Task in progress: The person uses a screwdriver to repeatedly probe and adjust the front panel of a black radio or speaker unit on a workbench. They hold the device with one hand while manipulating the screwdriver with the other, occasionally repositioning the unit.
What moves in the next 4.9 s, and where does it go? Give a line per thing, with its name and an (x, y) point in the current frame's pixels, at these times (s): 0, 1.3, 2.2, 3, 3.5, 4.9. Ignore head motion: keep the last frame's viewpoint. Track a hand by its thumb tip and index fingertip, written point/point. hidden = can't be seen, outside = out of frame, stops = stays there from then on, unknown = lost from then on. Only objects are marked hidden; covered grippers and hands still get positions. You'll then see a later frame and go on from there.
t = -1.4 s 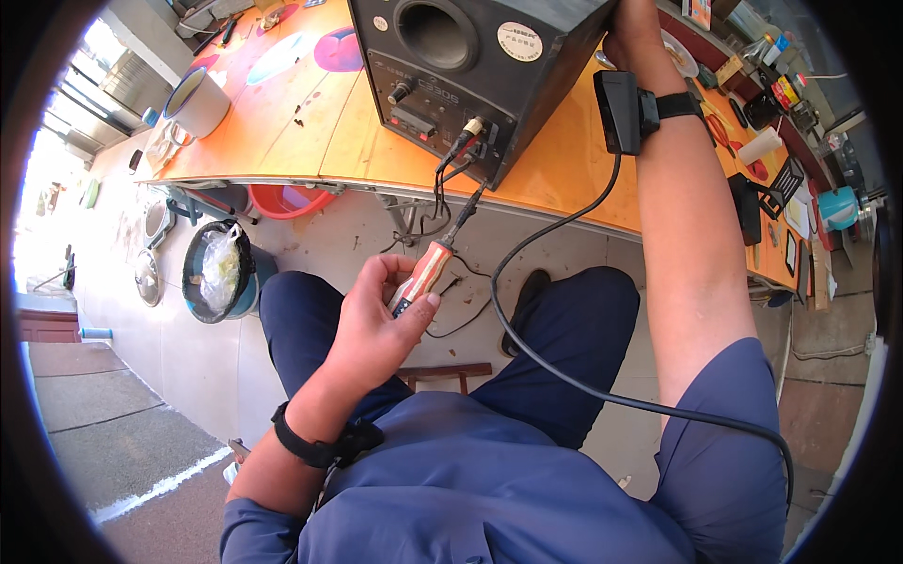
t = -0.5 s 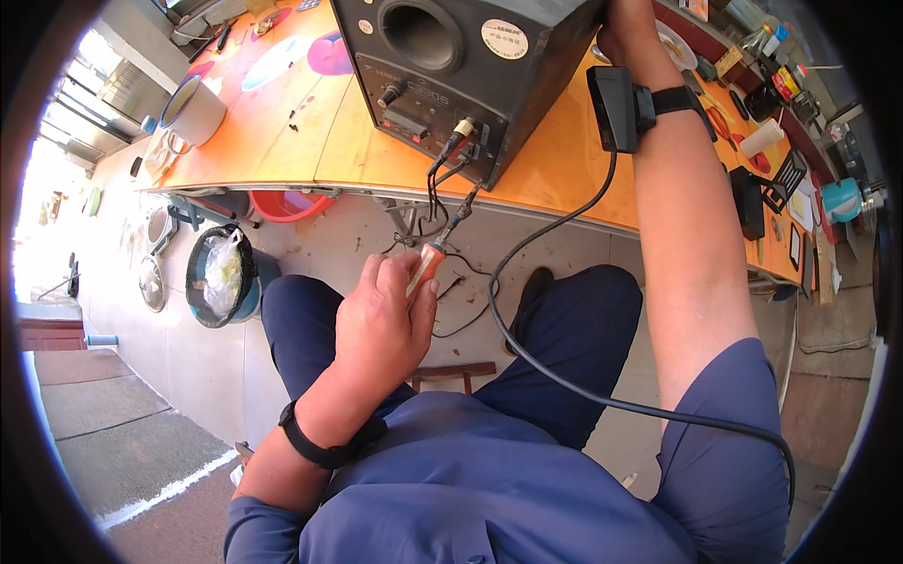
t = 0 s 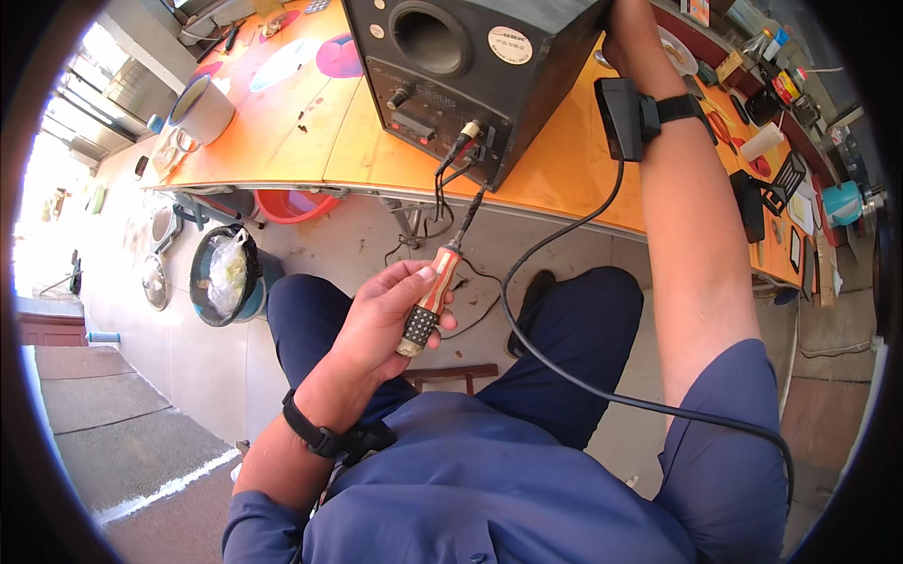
left hand: (428, 267)/(444, 272) (451, 314)/(425, 268) (430, 296)/(424, 276) (425, 295)/(417, 281) (406, 283)/(427, 288) (406, 287)/(413, 280)
right hand: outside (611, 114)/(593, 111) (595, 47)/(579, 40) stops

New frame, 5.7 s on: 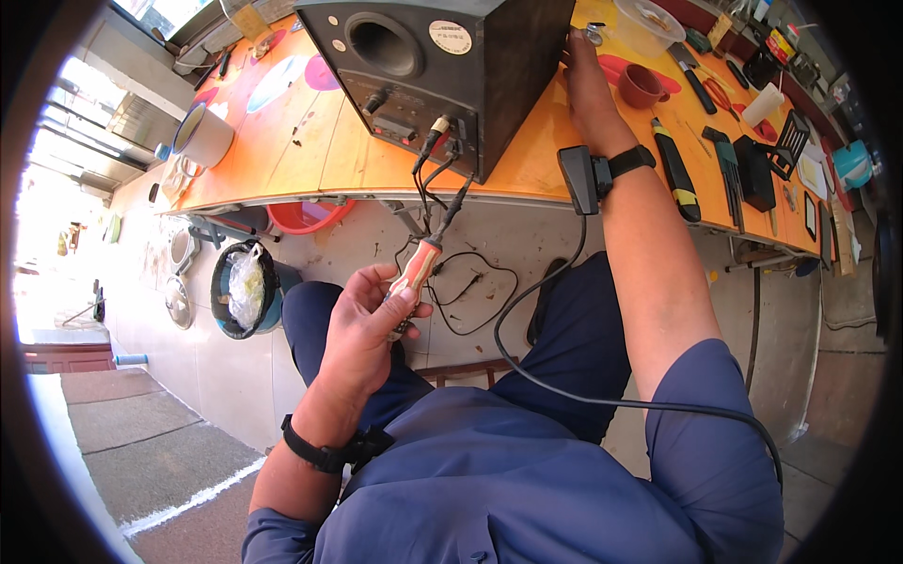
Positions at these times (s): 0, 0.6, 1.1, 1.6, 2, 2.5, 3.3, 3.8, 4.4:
left hand: (405, 285)/(403, 274) (395, 276)/(412, 275) (404, 280)/(407, 277) (420, 287)/(415, 286) (403, 287)/(425, 293) (398, 287)/(421, 293) (387, 280)/(414, 281) (399, 284)/(419, 282) (397, 282)/(421, 280)
right hand: (575, 34)/(560, 28) (575, 47)/(574, 41) (439, 259)/(412, 244) (448, 250)/(420, 245) stops

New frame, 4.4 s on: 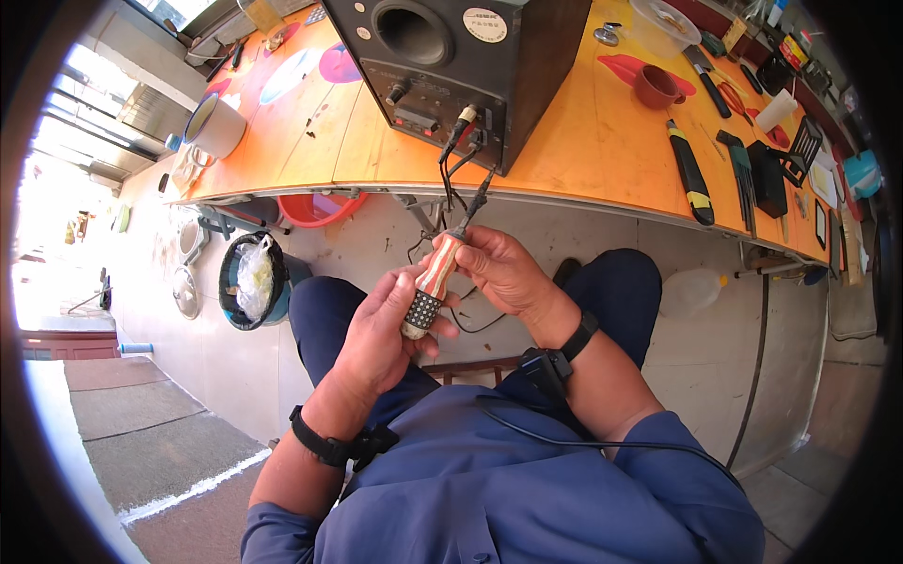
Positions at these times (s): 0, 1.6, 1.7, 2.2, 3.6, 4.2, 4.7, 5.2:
screwdriver with flag-pattern handle: (446, 255) (446, 255) (446, 255) (448, 256) (511, 278) (547, 261) stops
left hand: (410, 277)/(433, 275) (414, 274)/(433, 266) (415, 274)/(432, 265) (417, 277)/(439, 268) (474, 245)/(471, 235) (490, 165)/(490, 176) (484, 161)/(498, 177) (483, 159)/(498, 178)
right hand: (460, 249)/(436, 242) (461, 250)/(437, 235) (461, 250)/(437, 234) (465, 251)/(442, 238) (504, 279)/(507, 263) (549, 253)/(547, 244) (555, 254)/(546, 239) (551, 250)/(542, 237)

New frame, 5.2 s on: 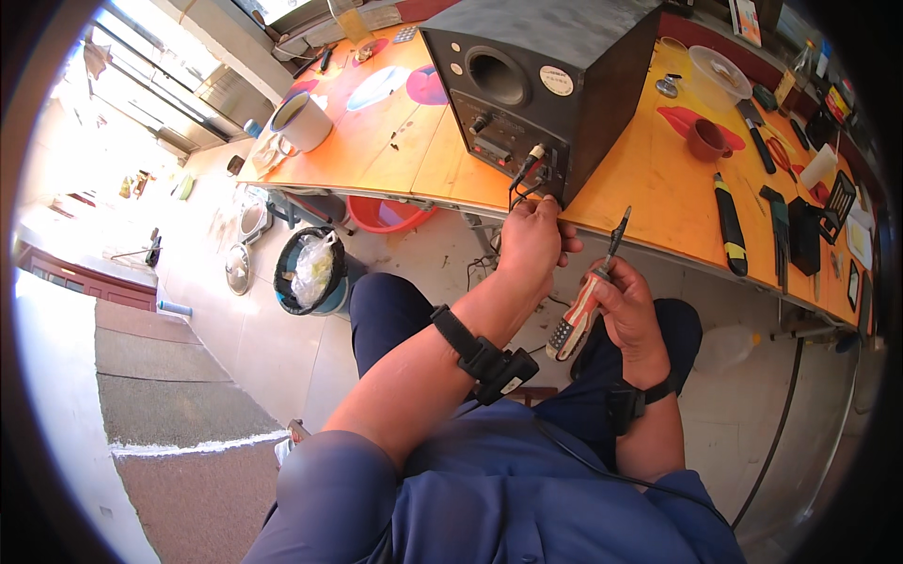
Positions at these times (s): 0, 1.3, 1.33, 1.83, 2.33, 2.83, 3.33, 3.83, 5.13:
screwdriver with flag-pattern handle: (593, 289) (515, 334) (515, 333) (517, 326) (520, 319) (508, 315) (452, 314) (461, 268) (480, 241)
small black screw: (545, 197) (390, 128) (388, 127) (394, 119) stops
left hand: (546, 193)/(557, 211) (391, 130)/(390, 131) (388, 133)/(388, 134) (356, 269)/(351, 269) (365, 307)/(354, 297) (355, 312)/(344, 303) (444, 357)/(443, 326) (461, 310)/(445, 268) (475, 281)/(463, 238)
right hand: (595, 282)/(590, 270) (520, 341)/(512, 330) (519, 339)/(510, 329) (519, 330)/(514, 321) (520, 321)/(517, 315) (507, 315)/(506, 311) (458, 310)/(448, 298) (474, 253)/(459, 242) (497, 227)/(479, 215)

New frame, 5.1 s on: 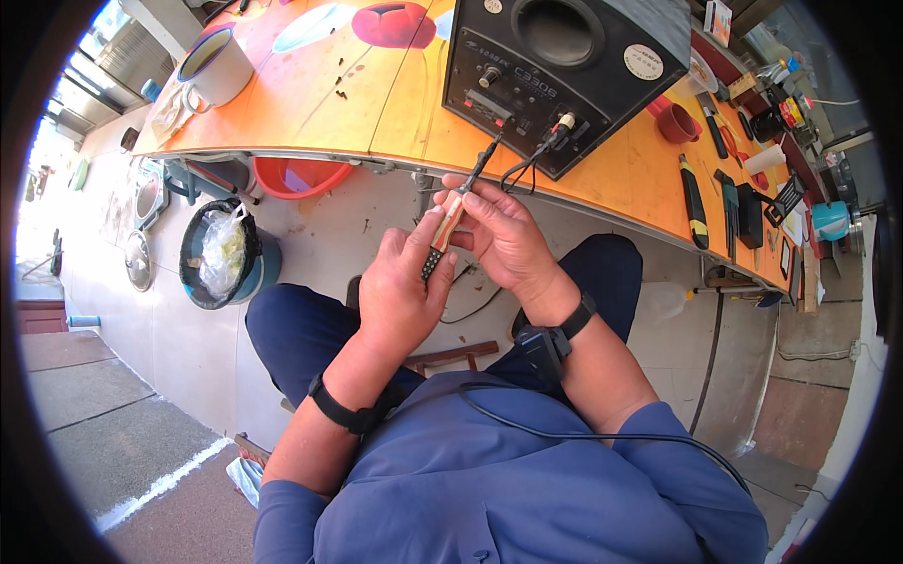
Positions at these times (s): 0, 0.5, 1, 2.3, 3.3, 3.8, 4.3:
left hand: (449, 258)/(437, 209) (446, 254)/(442, 203) (452, 257)/(444, 207) (450, 246)/(431, 210) (457, 246)/(443, 207) (446, 226)/(448, 207) (451, 224)/(453, 207)
right hand: (473, 195)/(448, 180) (526, 238)/(499, 230) outside outside outside outside outside

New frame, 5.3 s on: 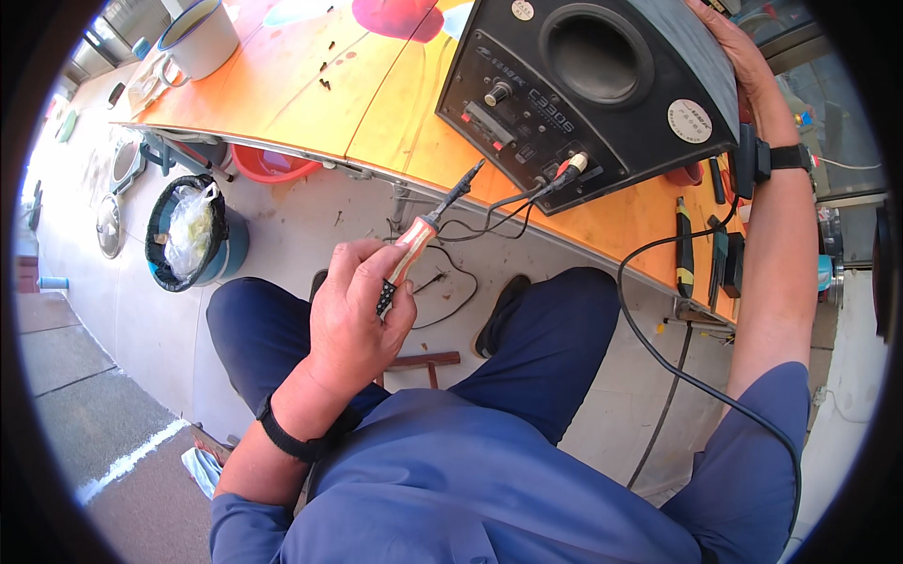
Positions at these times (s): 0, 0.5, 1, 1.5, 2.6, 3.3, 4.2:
left hand: (400, 285)/(404, 244) (407, 282)/(418, 241) (407, 282)/(418, 244) (407, 283)/(418, 245) (420, 280)/(404, 243) (425, 267)/(419, 242) (432, 279)/(415, 241)

